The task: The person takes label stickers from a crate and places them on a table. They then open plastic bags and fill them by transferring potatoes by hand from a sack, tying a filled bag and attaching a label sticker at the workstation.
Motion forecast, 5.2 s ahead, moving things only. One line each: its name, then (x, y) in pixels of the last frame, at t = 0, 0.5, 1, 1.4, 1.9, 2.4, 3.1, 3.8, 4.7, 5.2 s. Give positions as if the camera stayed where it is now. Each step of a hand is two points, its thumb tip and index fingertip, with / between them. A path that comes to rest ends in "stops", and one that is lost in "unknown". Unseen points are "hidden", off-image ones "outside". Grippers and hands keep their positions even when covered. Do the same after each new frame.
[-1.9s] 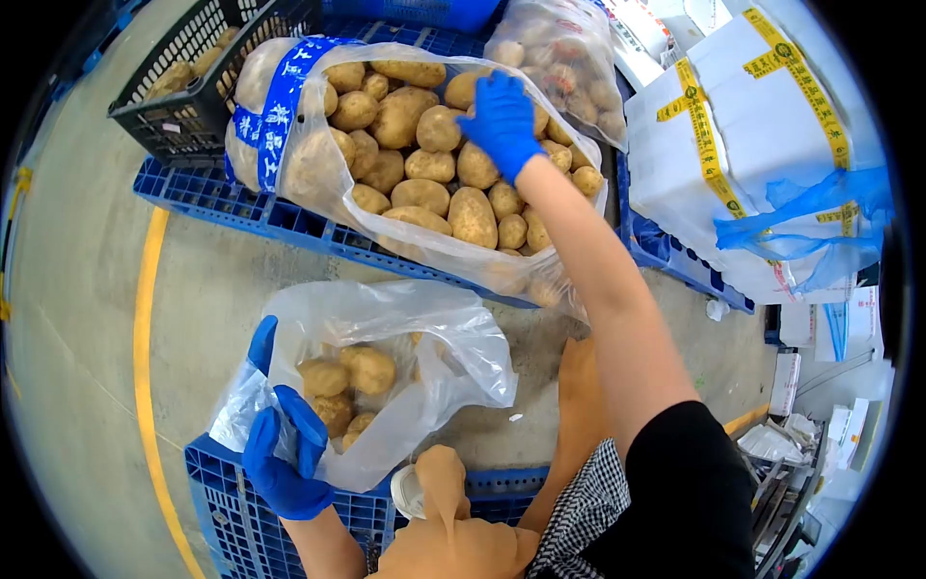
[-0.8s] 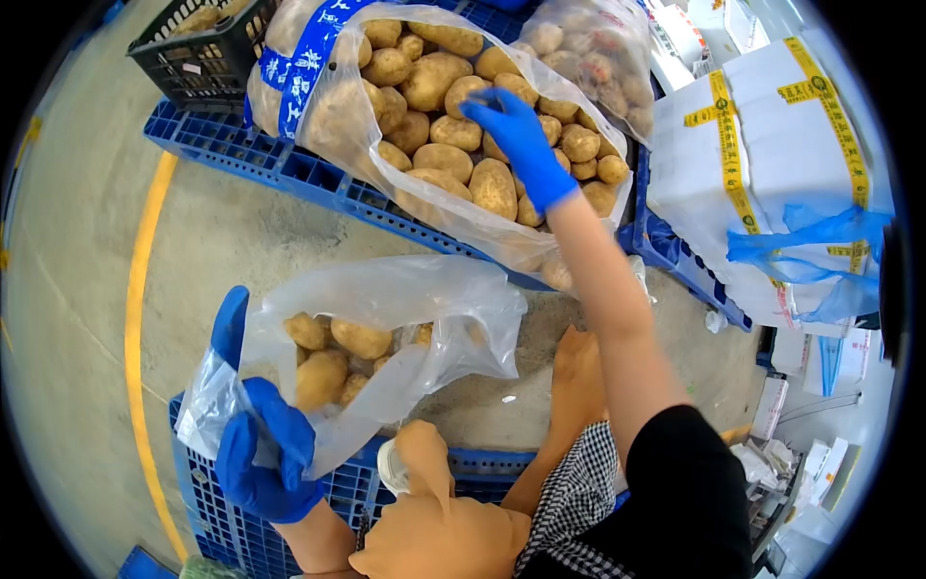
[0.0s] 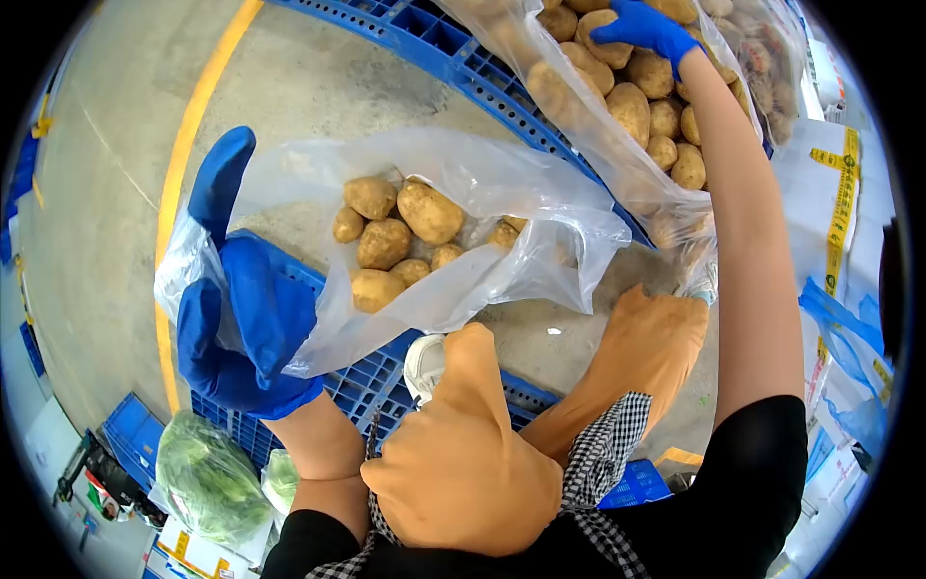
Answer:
clear plastic bag: (412, 246) (408, 232) (396, 234) (434, 248) (460, 241) (400, 279) (507, 244) (429, 264) (518, 238) (509, 246)
round potato: (603, 39) (612, 37) (630, 48) (639, 49) (528, 190) (412, 303) hidden hidden hidden hidden
small round potato: hidden hidden hidden hidden (737, 122) (737, 122) (737, 122) (695, 108) hidden hidden
left hand: (188, 293)/(236, 159) (228, 281)/(280, 182) (222, 294)/(262, 200) (240, 328)/(281, 291) (279, 324)/(280, 281) (252, 351)/(242, 291) (326, 319)/(330, 204) (264, 327)/(295, 254) (340, 316)/(371, 270) (354, 296)/(367, 215)
right hand: (604, 37)/(624, 34) (609, 38)/(616, 18) (639, 59)/(625, 33) (620, 53)/(652, 26) (618, 158)/(636, 88) (683, 103)/(695, 72) (609, 136)/(605, 100) (691, 116)/(701, 107) (687, 175)/(677, 143) (660, 156)/(652, 132)

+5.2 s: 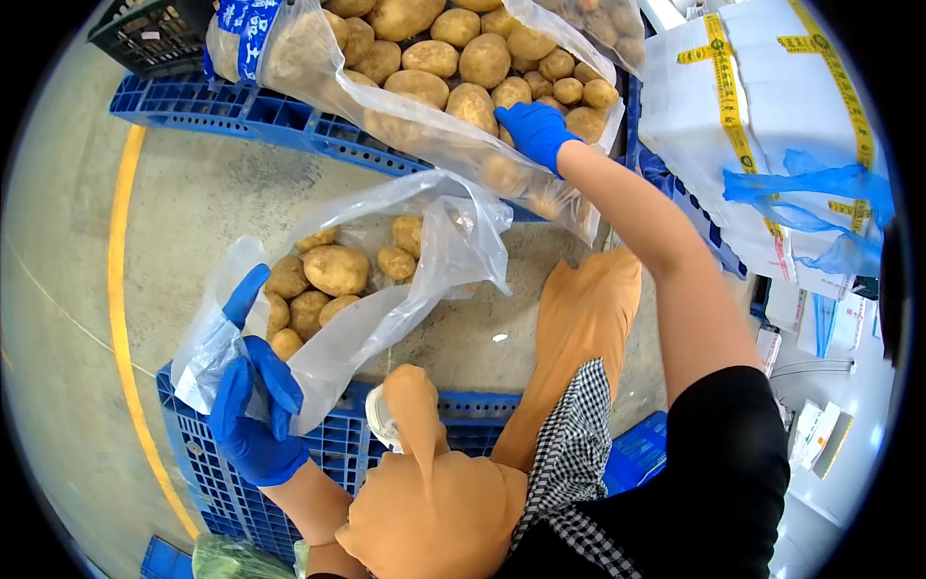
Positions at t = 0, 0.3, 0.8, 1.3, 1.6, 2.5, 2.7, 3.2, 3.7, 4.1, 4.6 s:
clear plastic bag: (347, 282) (309, 302) (310, 322) (320, 310) (318, 313) (312, 326) (327, 308) (322, 312) (298, 339) (307, 320) (265, 362)
pair of potatoes: hidden (525, 120) (513, 134) (561, 134) (360, 299) hidden hidden hidden hidden hidden hidden
large oval potato: (470, 110) (470, 110) (470, 110) (470, 110) (470, 110) (489, 110) (518, 117) (330, 341) stops
large oblong potato: (417, 88) (417, 88) (417, 88) (417, 88) (417, 88) (417, 88) (417, 88) (417, 88) (438, 86) (470, 179) (330, 271)
long potato: hidden hidden hidden hidden hidden hidden hidden hidden (408, 115) (408, 115) (430, 94)
left hand: (232, 365)/(235, 301) (195, 400)/(200, 325) (207, 398)/(229, 344) (202, 383)/(223, 337) (195, 395)/(219, 373) (180, 403)/(191, 352) (191, 393)/(201, 328) (190, 397)/(207, 365) (181, 418)/(186, 370) (197, 397)/(207, 346) (172, 433)/(174, 385)
right hand: (515, 134)/(500, 116) (530, 139)/(511, 103) (512, 153)/(499, 119) (575, 124)/(548, 108) (397, 220)/(381, 233) (495, 130)/(503, 91) (569, 106)/(509, 93) (420, 72)/(434, 62) (432, 69)/(435, 68) (486, 145)/(429, 148) (430, 96)/(422, 73)

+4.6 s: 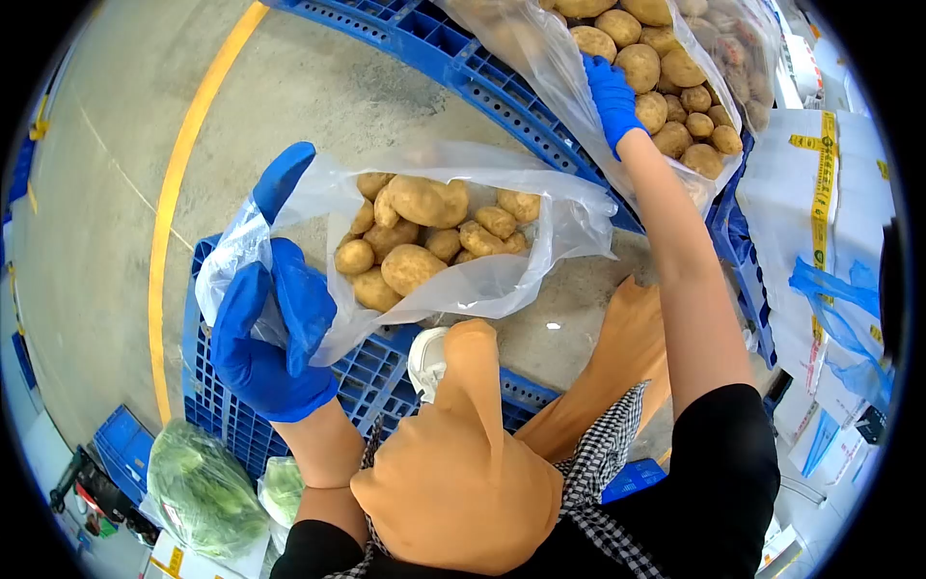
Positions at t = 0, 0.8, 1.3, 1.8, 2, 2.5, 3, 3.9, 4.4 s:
clear plastic bag: (417, 239) (488, 210) (452, 216) (482, 210) (467, 219) (451, 223) (395, 249) (405, 244) (449, 213)
long potato: (582, 75) (427, 208) (427, 208) (427, 208) (427, 208) (427, 208) (427, 208) (427, 208) hidden
round brown potato: (637, 68) (637, 68) (635, 68) (631, 75) (637, 77) (629, 95) (618, 119) (338, 254) hidden
oval yellow potato: (650, 111) (650, 111) (650, 111) (650, 111) (650, 111) (650, 111) (641, 114) (631, 117) (453, 217)
left hand: (242, 286)/(272, 227) (253, 253)/(282, 231) (275, 242)/(312, 175) (312, 235)/(341, 163) (293, 249)/(327, 183) (281, 247)/(317, 197) (245, 279)/(278, 217) (232, 287)/(258, 234) (257, 242)/(273, 188)
right hand: (583, 77)/(583, 54) (619, 70)/(641, 52) (623, 62)/(634, 40) (616, 61)/(644, 51) (635, 66)/(648, 59) (578, 83)/(583, 73) (648, 107)/(629, 90) (612, 125)/(636, 101) (569, 162)/(561, 124)

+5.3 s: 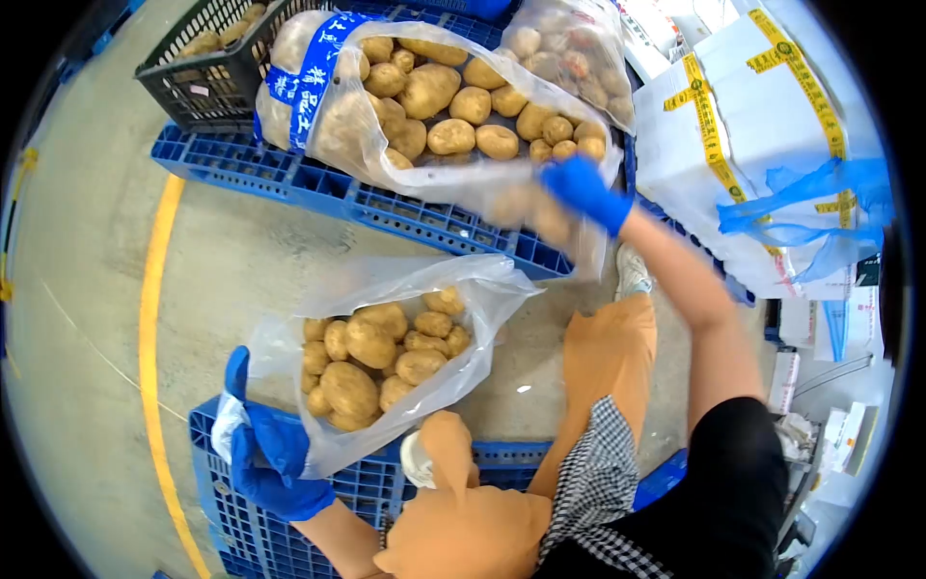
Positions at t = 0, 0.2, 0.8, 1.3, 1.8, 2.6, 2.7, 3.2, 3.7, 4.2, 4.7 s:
clear plastic bag: (379, 355) (378, 356) (385, 347) (367, 343) (384, 328) (404, 322) (411, 326) (399, 345) (363, 360) (357, 355) (385, 341)
potato sack with blue band: (434, 123) (425, 109) (440, 159) (448, 177) stops
small yellow potato: hidden hidden (390, 274) (412, 267) (426, 262) hidden hidden hidden hidden hidden hidden
pair of large potatoes: hidden hidden hidden hidden hidden (469, 171) (472, 164) (479, 193) hidden hidden hidden
pair of round potatoes: hidden hidden hidden hidden hidden hidden hidden hidden (504, 188) (502, 183) (456, 247)
left hand: (241, 428)/(237, 354) (235, 425)/(235, 364) (251, 397)/(260, 332) (232, 420)/(252, 369) (246, 400)/(259, 345) (271, 385)/(277, 327) (273, 387)/(278, 326) (259, 397)/(279, 334) (254, 410)/(248, 362) (222, 419)/(231, 348) (239, 399)/(245, 329)
right hand: (541, 175)/(551, 182) (501, 142)/(513, 138) (548, 267)/(548, 255) (416, 254)/(402, 245) (423, 283)/(421, 254) (465, 187)/(486, 157) (467, 177)/(490, 156) (526, 165)/(450, 175) (493, 186)/(510, 162) (496, 193)/(510, 167) (503, 219)/(449, 217)

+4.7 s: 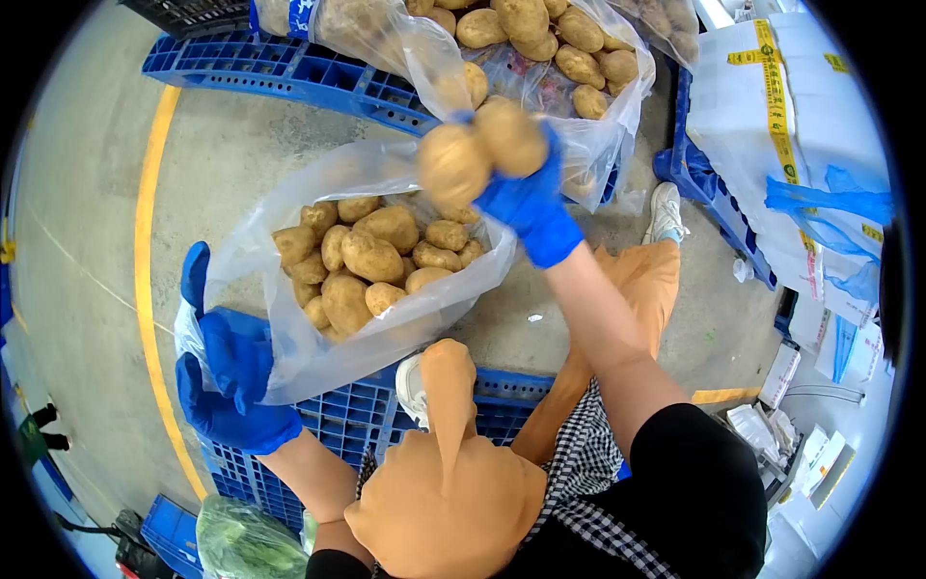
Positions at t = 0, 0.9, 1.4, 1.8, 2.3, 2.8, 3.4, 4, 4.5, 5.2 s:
clear plastic bag: (373, 268) (390, 264) (396, 270) (380, 288) (350, 297) (368, 259) (383, 239) (374, 260) (361, 271) (370, 277)
pair of potatoes, one yellow and one brown: hidden (514, 105) (622, 123) (312, 312) (312, 312) hidden hidden hidden hidden hidden
plump potato: (467, 85) (467, 85) (467, 85) (467, 85) (549, 95) (331, 254) hidden hidden hidden hidden
large long potato: (521, 17) (521, 17) (521, 17) (521, 17) (521, 17) (521, 17) (529, 78) (333, 222) (333, 222) hidden
small potato: hidden hidden hidden (591, 101) (591, 101) (591, 101) (591, 101) (580, 92) (449, 201) hidden
left hand: (181, 354)/(200, 255) (204, 367)/(222, 268) (207, 377)/(228, 272) (207, 392)/(228, 293) (196, 386)/(212, 276) (201, 344)/(191, 267) (183, 353)/(211, 256) (208, 358)/(217, 249) (183, 380)/(198, 276) (190, 375)/(204, 267)
right hand: (545, 126)/(475, 113) (505, 121)/(520, 102) (675, 124)/(615, 93) (482, 73)/(481, 63) (566, 84)/(542, 72) (435, 111)/(427, 94) (540, 49)/(509, 51) (571, 97)/(577, 80) (470, 233)/(480, 221) (562, 159)/(565, 158)

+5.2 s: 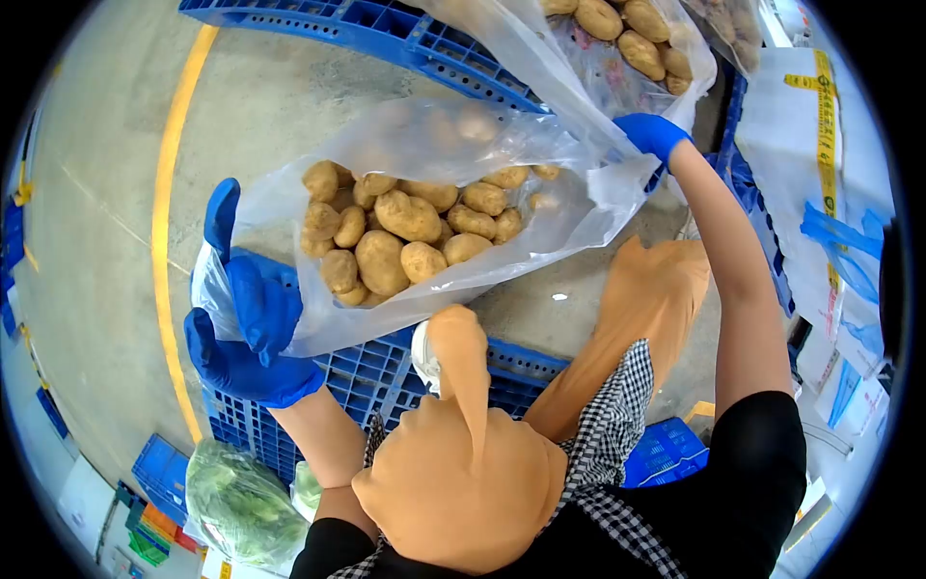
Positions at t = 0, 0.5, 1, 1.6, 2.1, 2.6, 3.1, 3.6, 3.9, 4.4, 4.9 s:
clear plastic bag: (420, 224) (388, 227) (393, 221) (413, 181) (435, 169) (470, 177) (457, 169) (443, 161) (421, 160) (387, 172) (410, 183)
oval potato: hidden (655, 97) (468, 239) hidden hidden hidden hidden hidden hidden hidden hidden
medium potato: hidden hidden hidden hidden hidden (689, 31) (534, 146) hidden hidden hidden hidden
oblong potato: hidden hidden hidden hidden hidden (656, 49) (656, 49) (602, 33) (454, 220) hidden hidden
blemished potato: hidden hidden hidden hidden hidden outside outside outside outside (502, 128) hidden
round potato: hidden hidden hidden hidden hidden (605, 13) (605, 13) (605, 13) (605, 13) (614, 30) (623, 48)
left hand: (195, 317)/(227, 196) (194, 300)/(226, 188) (197, 303)/(229, 183) (201, 265)/(235, 157) (195, 269)/(221, 160) (205, 259)/(223, 168) (204, 259)/(234, 167) (201, 267)/(234, 172) (206, 265)/(240, 163) (197, 255)/(238, 154) (196, 280)/(236, 178)
right hand: (614, 141)/(617, 140) (666, 79)/(651, 73) (439, 173)/(420, 164) (353, 196)/(359, 141) (581, 43)/(560, 40) (676, 56)/(681, 41) (623, 43)/(613, 18) (605, 22)/outside (543, 7)/outside outside (579, 11)/(581, 5)

